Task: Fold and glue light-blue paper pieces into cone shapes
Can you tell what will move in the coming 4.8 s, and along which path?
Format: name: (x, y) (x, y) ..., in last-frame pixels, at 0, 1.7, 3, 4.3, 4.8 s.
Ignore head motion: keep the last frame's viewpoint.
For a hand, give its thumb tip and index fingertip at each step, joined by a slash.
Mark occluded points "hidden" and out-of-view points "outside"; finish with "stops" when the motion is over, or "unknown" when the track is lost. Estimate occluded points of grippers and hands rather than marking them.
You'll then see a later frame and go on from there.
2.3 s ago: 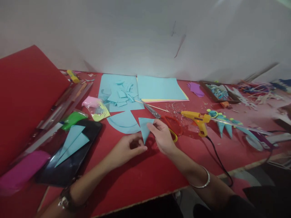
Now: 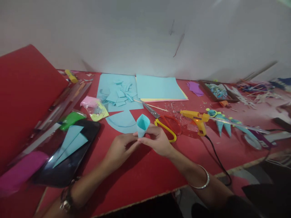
light-blue paper cone: (142, 126) (75, 138) stops
light-blue quarter-circle paper piece: (122, 122) (122, 122) (126, 146) hidden (132, 142)
scissors with yellow and red handles: (163, 122) (163, 122) (157, 106) hidden (59, 110)
left hand: (140, 140)/(141, 146) (118, 149)/(123, 138) (124, 167)/(136, 155) unknown
right hand: (136, 139)/(134, 140) (149, 125)/(146, 123) (157, 111)/(159, 96) unknown

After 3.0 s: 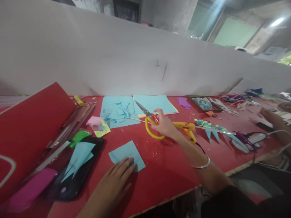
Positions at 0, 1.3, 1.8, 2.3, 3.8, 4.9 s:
light-blue quarter-circle paper piece: (128, 156) hidden (132, 151) (133, 148) (146, 153) (142, 148)
scissors with yellow and red handles: (152, 120) hidden (69, 130) stops

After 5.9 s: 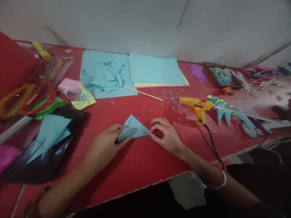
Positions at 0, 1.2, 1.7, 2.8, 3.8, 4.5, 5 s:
light-blue quarter-circle paper piece: (133, 128) (134, 128) (133, 128) (133, 137) (132, 132) stops
left hand: (130, 136)/(130, 137) (130, 135)/(124, 140) (130, 136)/(127, 138) (121, 145)/(130, 145) (126, 141)/(121, 144) (124, 138)/(116, 146) (123, 136)/(115, 145)
right hand: (151, 132)/(152, 134) (155, 132)/(155, 134) (147, 133)/(148, 135) (148, 136)/(148, 138) (147, 137)/(146, 137) (147, 134)/(150, 137) (148, 134)/(150, 137)

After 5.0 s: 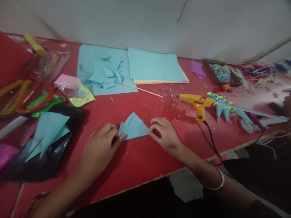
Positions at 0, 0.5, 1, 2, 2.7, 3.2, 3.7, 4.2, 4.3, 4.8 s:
light-blue quarter-circle paper piece: (133, 128) (133, 128) (134, 126) (130, 130) (130, 132) (139, 132) (137, 134) (136, 133) (135, 133) (133, 132)
left hand: (124, 134)/(115, 143) (122, 135)/(115, 142) (118, 139)/(138, 133) (95, 159)/(121, 145) (90, 160)/(114, 147) (134, 153)/(135, 133) (134, 147)/(136, 127) (127, 143)/(129, 135) (126, 145)/(130, 134) (115, 141)/(124, 138)
right hand: (148, 131)/(150, 134) (148, 130)/(150, 134) (148, 131)/(150, 134) (159, 131)/(152, 131) (143, 152)/(134, 143) (145, 141)/(136, 129) (149, 141)/(137, 128) (142, 151)/(134, 131) (141, 149)/(134, 132) (145, 142)/(134, 133)

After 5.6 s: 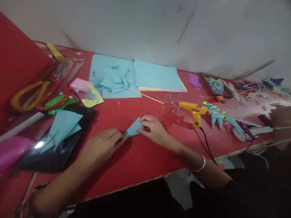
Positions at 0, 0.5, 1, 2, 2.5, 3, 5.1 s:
left hand: (125, 138)/(119, 142) (124, 134)/(115, 142) (123, 134)/(116, 141) (119, 136)/(129, 129) (120, 138)/(131, 128) (118, 137)/(131, 127) (129, 140)/(138, 134)
right hand: (136, 130)/(142, 132) (136, 128)/(142, 131) (137, 125)/(141, 129) (130, 156)/(124, 140) (137, 153)/(133, 136) (154, 137)/(149, 131) (192, 114)/(192, 115)

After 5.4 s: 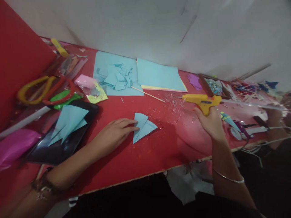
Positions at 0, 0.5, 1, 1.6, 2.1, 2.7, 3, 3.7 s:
yellow hot glue gun: (204, 101) (157, 126) (156, 128) (156, 129) (158, 127) (163, 125) (166, 123) (172, 121)
right hand: (193, 109)/(197, 110) (158, 132)/(164, 133) (160, 134)/(163, 134) (160, 133)/(160, 128) (162, 132)/(160, 123) (169, 130)/(169, 130) (172, 128)/(172, 130) (180, 127)/(182, 130)

